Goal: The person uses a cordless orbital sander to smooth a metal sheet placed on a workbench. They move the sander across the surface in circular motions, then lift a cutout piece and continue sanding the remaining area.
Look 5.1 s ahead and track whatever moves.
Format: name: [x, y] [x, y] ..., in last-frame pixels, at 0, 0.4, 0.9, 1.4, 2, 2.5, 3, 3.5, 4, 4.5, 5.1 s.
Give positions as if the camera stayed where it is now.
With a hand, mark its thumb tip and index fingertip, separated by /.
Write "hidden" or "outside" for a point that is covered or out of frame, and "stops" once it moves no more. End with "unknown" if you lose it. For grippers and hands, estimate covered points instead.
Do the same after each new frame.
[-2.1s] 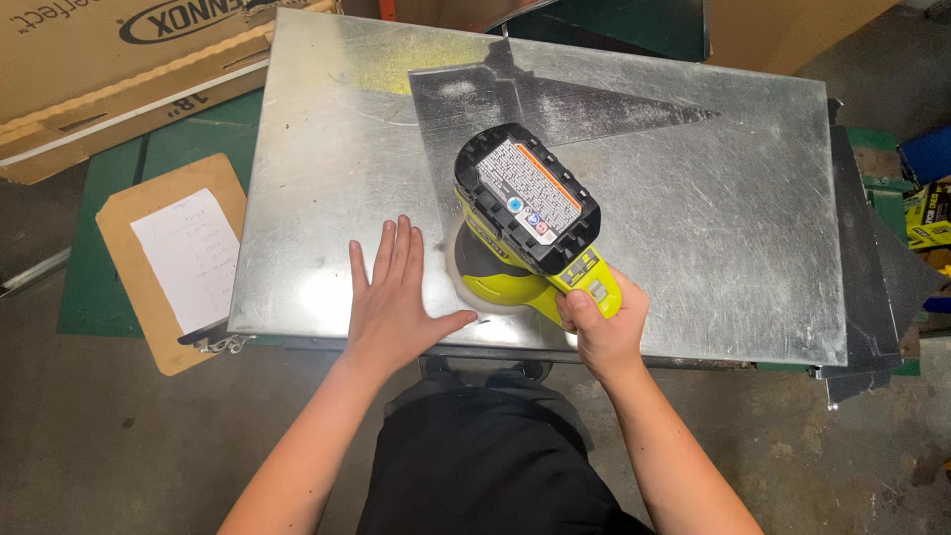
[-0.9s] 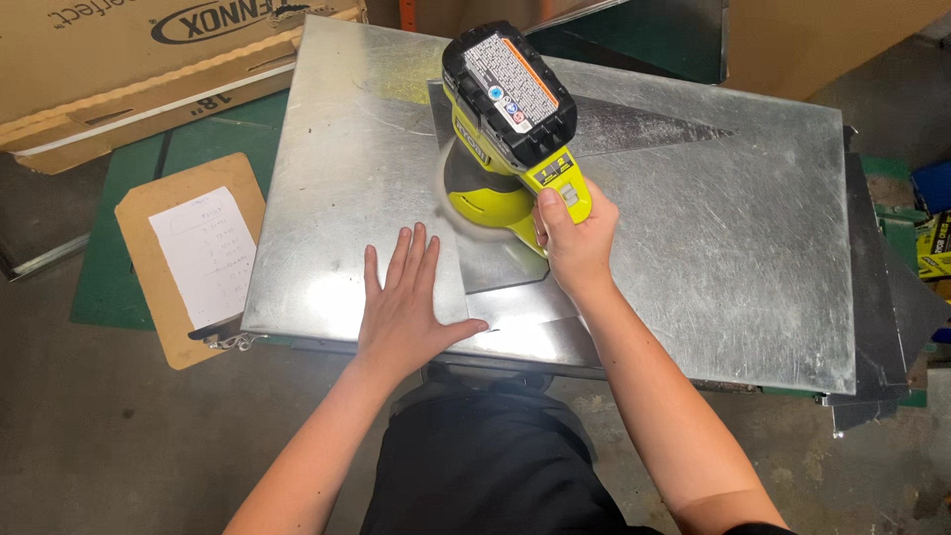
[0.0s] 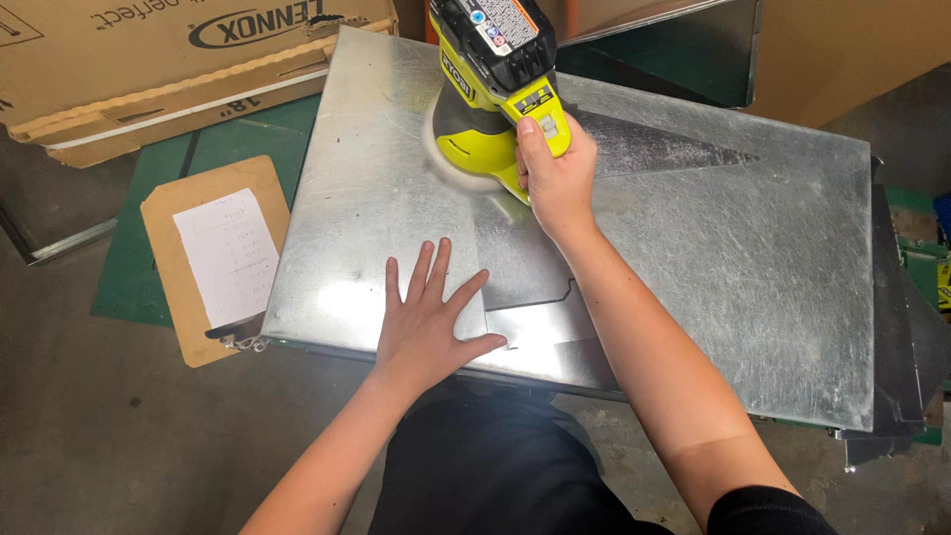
lime green cordless orbital sander: [493, 82] [523, 90] [570, 82] [588, 91] [667, 96] [736, 108] [776, 115] [744, 109] [643, 91] [592, 131] [605, 226]
right hand: [522, 117]/[522, 141] [550, 132]/[549, 153] [602, 117]/[593, 142] [624, 125]/[613, 150] [701, 131]/[682, 156] [773, 141]/[747, 168] [823, 150]/[792, 176] [786, 140]/[754, 166] [687, 119]/[669, 147] [629, 169]/[619, 189] [639, 283]/[634, 291]

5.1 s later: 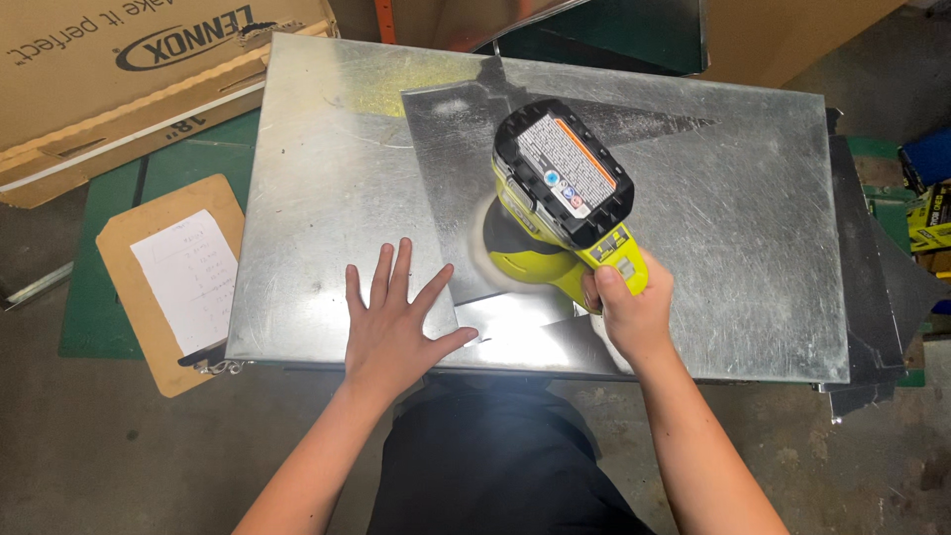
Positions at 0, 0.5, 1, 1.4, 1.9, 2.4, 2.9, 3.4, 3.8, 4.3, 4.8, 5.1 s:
lime green cordless orbital sander: [559, 208] [559, 249] [539, 238] [514, 204] [482, 151] [456, 78] [423, 63] [478, 70] [537, 68] [627, 67] [687, 65] [719, 67]
left hand: [480, 333]/[449, 271] [480, 333]/[447, 268] [481, 332]/[423, 256] [481, 329]/[415, 255] [479, 328]/[417, 255] [478, 330]/[444, 268] [475, 332]/[448, 266] stops
right hand: [597, 262]/[595, 270] [604, 308]/[597, 307] [582, 296]/[577, 295] [554, 263]/[555, 267] [522, 200]/[525, 210] [493, 114]/[494, 140] [455, 99]/[464, 112] [513, 102]/[513, 125] [578, 99]/[571, 125] [665, 91]/[647, 118] [730, 88]/[705, 116] [759, 93]/[738, 118]

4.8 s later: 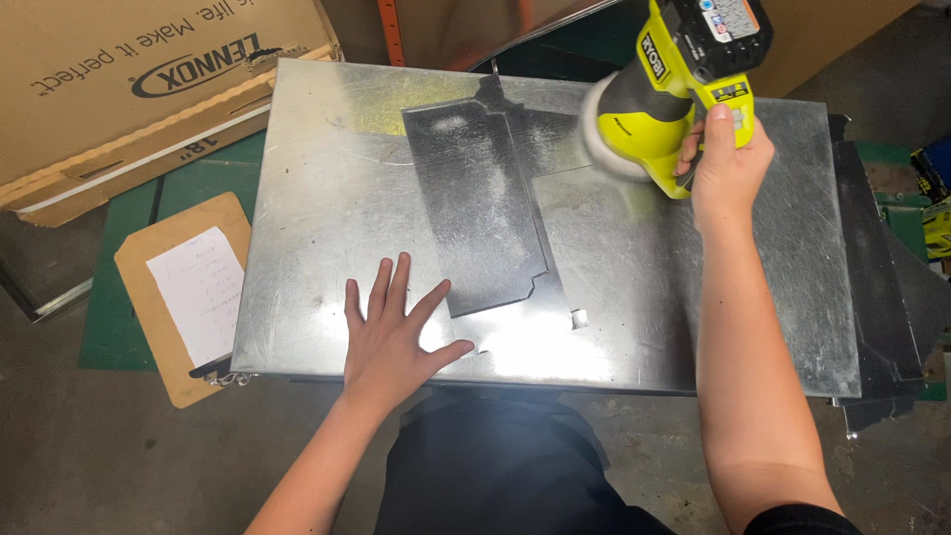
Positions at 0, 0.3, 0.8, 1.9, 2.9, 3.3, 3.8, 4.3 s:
lime green cordless orbital sander: [676, 79] [707, 81] [657, 80] [477, 77] [530, 185] [537, 231] [529, 265] [536, 264]
left hand: [477, 345]/[447, 285] [472, 347]/[448, 283] [470, 348]/[448, 282] [467, 349]/[445, 284] [474, 346]/[446, 286] [473, 350]/[444, 285] [479, 367]/[445, 284] [472, 346]/[444, 283]
right hand: [719, 100]/[697, 129] [747, 105]/[729, 129] [700, 107]/[689, 135] [509, 101]/[516, 118] [570, 235]/[570, 245] [582, 285]/[582, 292] [577, 323]/[575, 320] [582, 321]/[578, 320]

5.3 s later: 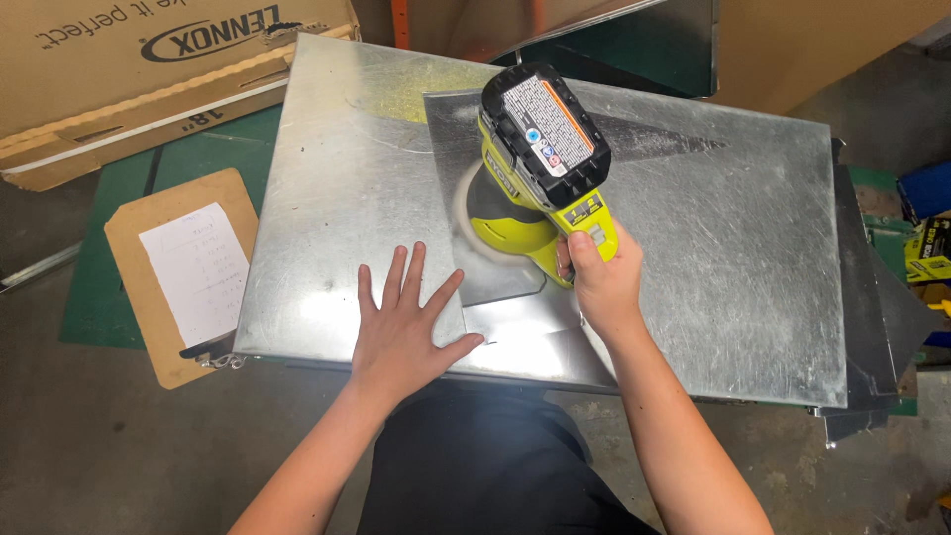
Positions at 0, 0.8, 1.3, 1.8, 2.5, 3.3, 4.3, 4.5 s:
lime green cordless orbital sander: [538, 174] [456, 69] [478, 75] [454, 56] [552, 80] [643, 106] [752, 115] [773, 121]
left hand: [487, 335]/[459, 275] [484, 337]/[457, 277] [487, 337]/[460, 277] [488, 340]/[464, 280] [491, 340]/[467, 278] [491, 339]/[474, 277] [512, 329]/[489, 281] [509, 331]/[498, 281]
right hand: [574, 225]/[569, 239] [489, 104]/[490, 125] [514, 113]/[512, 137] [490, 86]/[485, 111] [593, 119]/[574, 140] [679, 142]/[654, 165] [802, 143]/[766, 163] [820, 153]/[795, 168]

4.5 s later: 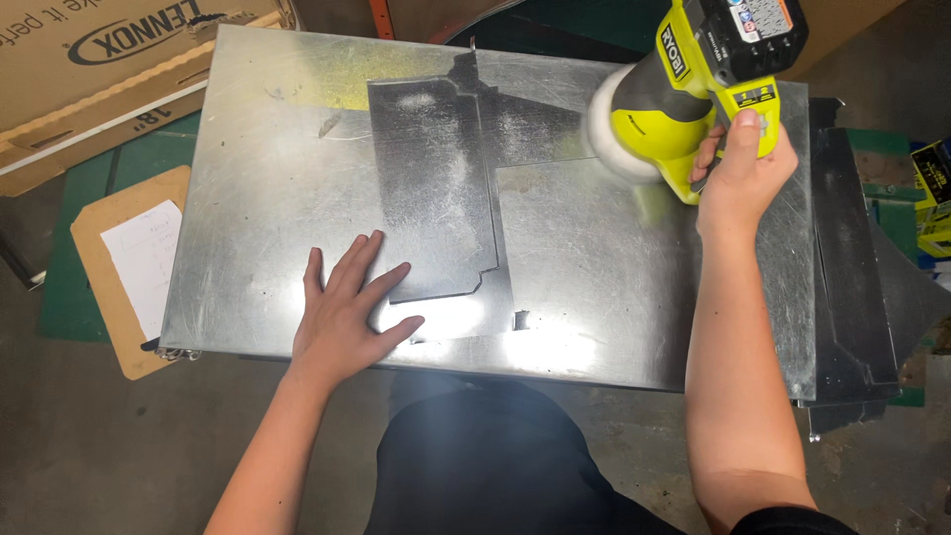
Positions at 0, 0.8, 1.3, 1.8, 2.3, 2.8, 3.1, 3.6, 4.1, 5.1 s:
lime green cordless orbital sander: [698, 80] [677, 60] [584, 49] [495, 58] [448, 36] [459, 88] [470, 144] [483, 215] [467, 245] [414, 99]
left hand: [421, 321]/[409, 270] [418, 322]/[406, 270] [421, 317]/[405, 268] [414, 320]/[402, 268] [410, 322]/[400, 269] [411, 321]/[398, 267] [411, 321]/[384, 257] [410, 321]/[373, 244] [416, 331]/[362, 237] [415, 329]/[382, 253]
right hand: [748, 115]/[728, 133] [726, 91]/[705, 116] [631, 85]/[611, 115] [533, 91]/[524, 119] [483, 69]/[479, 97] [500, 131]/[496, 155] [511, 195]/[510, 215] [527, 272]/[527, 286] [513, 301]/[516, 309] [452, 149]/[457, 170]

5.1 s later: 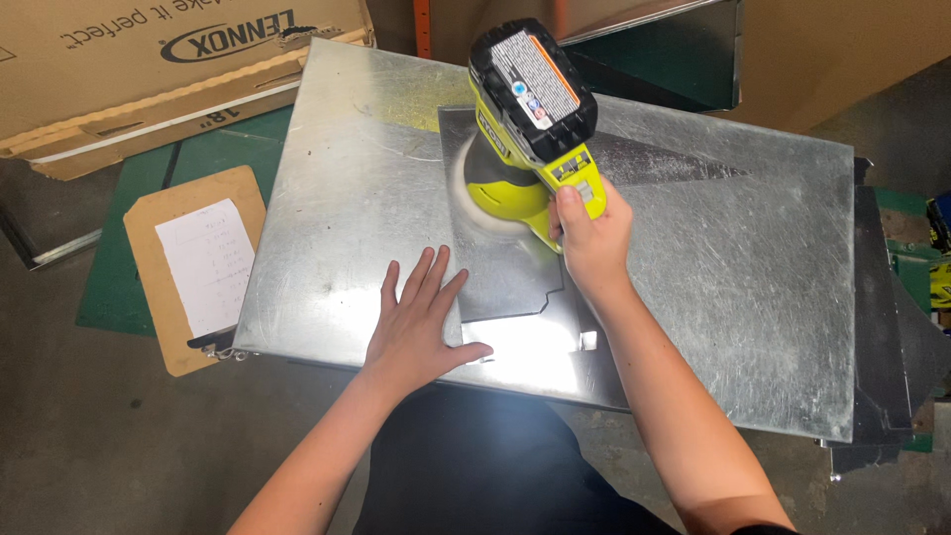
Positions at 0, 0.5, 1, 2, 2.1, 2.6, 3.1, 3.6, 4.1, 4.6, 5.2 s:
lime green cordless orbital sander: [529, 135] [493, 92] [525, 107] [582, 102] [595, 104] [663, 110] [723, 114] [770, 121] [701, 115] [603, 92] [537, 90]
right hand: [562, 185]/[558, 203] [528, 130]/[524, 151] [556, 147]/[550, 168] [622, 135]/[609, 157] [633, 138]/[618, 160] [705, 142]/[680, 164] [766, 149]/[745, 166] [809, 156]/[781, 170] [748, 146]/[717, 166] [646, 123]/[631, 147] [574, 122]/[566, 146]

